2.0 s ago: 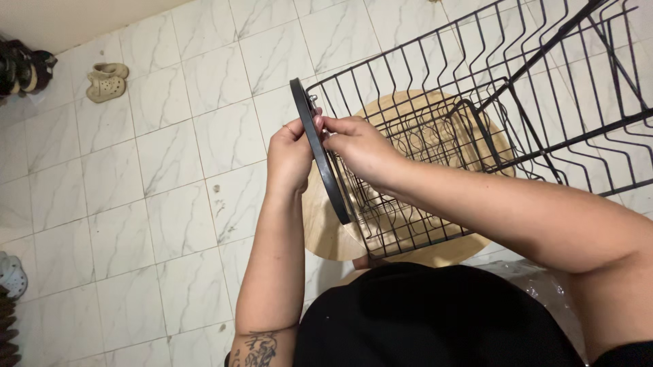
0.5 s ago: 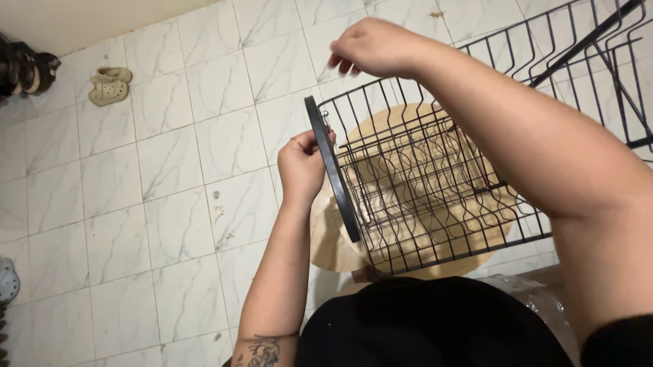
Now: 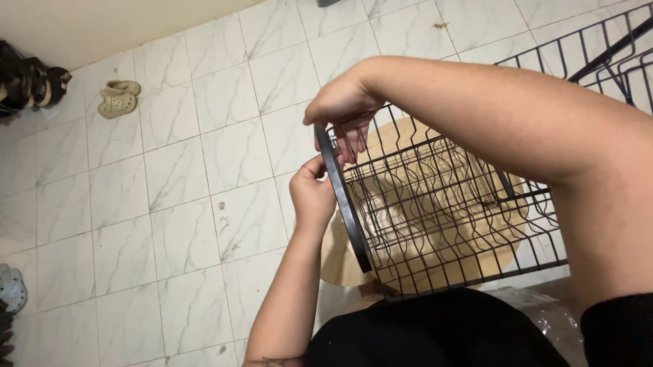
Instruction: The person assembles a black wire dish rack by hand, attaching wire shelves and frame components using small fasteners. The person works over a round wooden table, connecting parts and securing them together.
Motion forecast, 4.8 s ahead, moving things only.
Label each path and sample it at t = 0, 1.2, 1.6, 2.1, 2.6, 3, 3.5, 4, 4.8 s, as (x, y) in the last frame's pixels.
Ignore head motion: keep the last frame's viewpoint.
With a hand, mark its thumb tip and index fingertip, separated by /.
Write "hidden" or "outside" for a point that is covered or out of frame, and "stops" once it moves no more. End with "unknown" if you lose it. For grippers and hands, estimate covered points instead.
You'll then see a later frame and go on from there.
small silver wrench: hidden (335, 139) (333, 136) (332, 132) (334, 132) (335, 130) (334, 125) (334, 88) hidden
left hand: (341, 161)/(337, 158) (339, 159)/(337, 156) (337, 161)/(321, 141) (337, 159)/(325, 147) (335, 162)/(324, 149) (335, 160)/(324, 146) stops
right hand: (308, 120)/(328, 153) (323, 115)/(335, 134) (343, 130)/(334, 135) (341, 126)/(336, 123) (343, 124)/(340, 124) (348, 122)/(343, 126) (349, 115)/(345, 118) (353, 87)/(347, 77) (333, 129)/(330, 120)

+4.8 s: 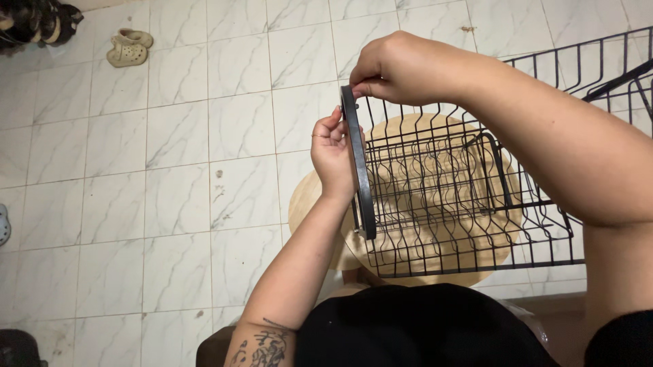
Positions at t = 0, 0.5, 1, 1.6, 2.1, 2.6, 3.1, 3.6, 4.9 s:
left hand: (358, 127)/(342, 112) (356, 126)/(342, 113) (354, 126)/(342, 110) (355, 125)/(344, 111) (357, 125)/(341, 111) (342, 120)/(341, 109) (339, 107)/(345, 98) (342, 107)/(348, 100) (340, 108)/(341, 105)
right hand: (357, 96)/(354, 87) (362, 99)/(353, 91) (363, 90)/(354, 83) (368, 105)/(357, 100) (377, 116)/(363, 108) (369, 89)/(368, 86) (357, 88)/(361, 84) (357, 88)/(355, 83) (372, 113)/(356, 106)

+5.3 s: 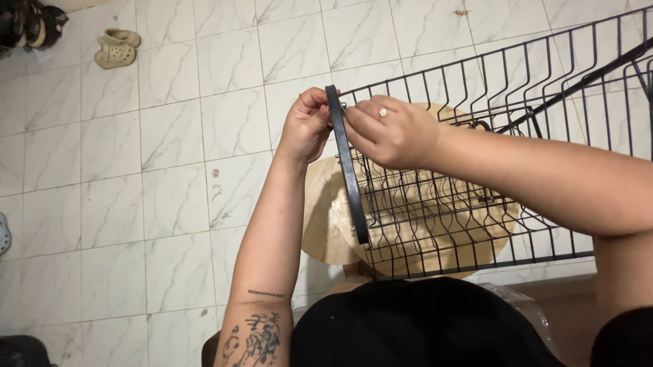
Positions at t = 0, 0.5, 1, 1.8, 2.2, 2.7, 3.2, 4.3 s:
left hand: (326, 106)/(329, 102) (326, 107)/(329, 101) (324, 106)/(328, 88) (327, 105)/(325, 88) stops
right hand: (357, 133)/(347, 115) (359, 153)/(353, 140) (348, 89)/(340, 70) (341, 93)/(330, 80) (342, 97)/(332, 81) (339, 98)/(329, 84) (347, 108)/(336, 85) (354, 134)/(347, 121)

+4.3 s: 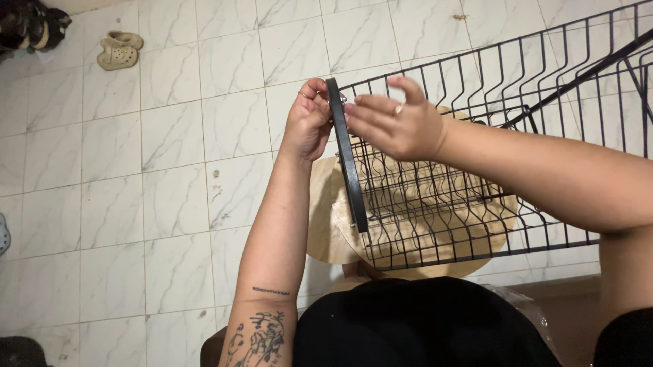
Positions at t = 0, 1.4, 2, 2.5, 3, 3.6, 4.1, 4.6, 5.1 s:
small silver wrench: (344, 103) hidden (344, 104) (351, 89) (346, 89) hidden hidden hidden hidden
right hand: (354, 127)/(347, 115) (358, 118)/(347, 110) (361, 131)/(351, 120) (350, 94)/(342, 70) (346, 100)/(337, 82) (348, 99)/(337, 76) (363, 129)/(349, 117) (362, 135)/(351, 122) (377, 56)/(358, 54)

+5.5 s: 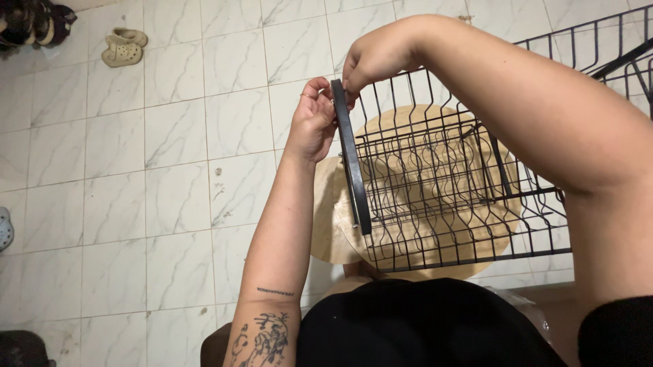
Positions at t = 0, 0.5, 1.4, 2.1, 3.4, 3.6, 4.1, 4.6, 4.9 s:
left hand: (330, 103)/(327, 82) (330, 103)/(326, 80) (328, 103)/(325, 81) (327, 103)/(326, 82) (331, 102)/(326, 81) (330, 100)/(327, 80) (329, 103)/(327, 81) (326, 103)/(337, 91) (329, 93)/(334, 88)
right hand: (349, 97)/(349, 104) (350, 101)/(355, 104) (353, 100)/(355, 102) (351, 100)/(356, 103) (349, 97)/(355, 101) (348, 97)/(354, 100) (358, 108)/(361, 107) (355, 105)/(359, 101) (350, 103)/(351, 98)

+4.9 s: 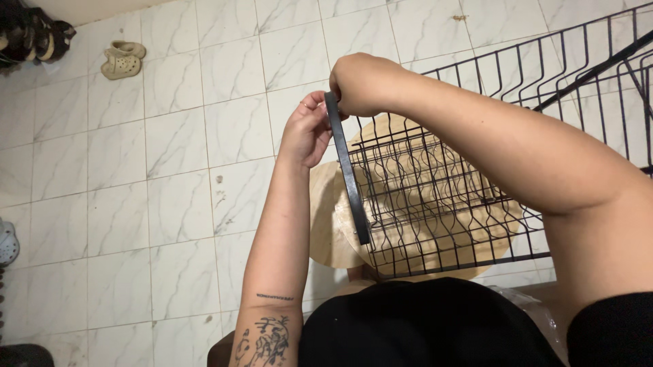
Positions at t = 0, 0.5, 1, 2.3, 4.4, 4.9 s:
black wire dish rack: (474, 155) (473, 154) (476, 152) (383, 191) stops
left hand: (324, 102)/(328, 97) (329, 105)/(332, 96) (312, 121)/(321, 117) (347, 280)/(343, 276) (411, 256)/(414, 257) (416, 251)/(416, 256)
right hand: (344, 111)/(346, 107) (342, 109)/(340, 99) (349, 107)/(352, 99) (426, 278)/(415, 260) (438, 237)/(436, 233) (434, 237)/(434, 234)

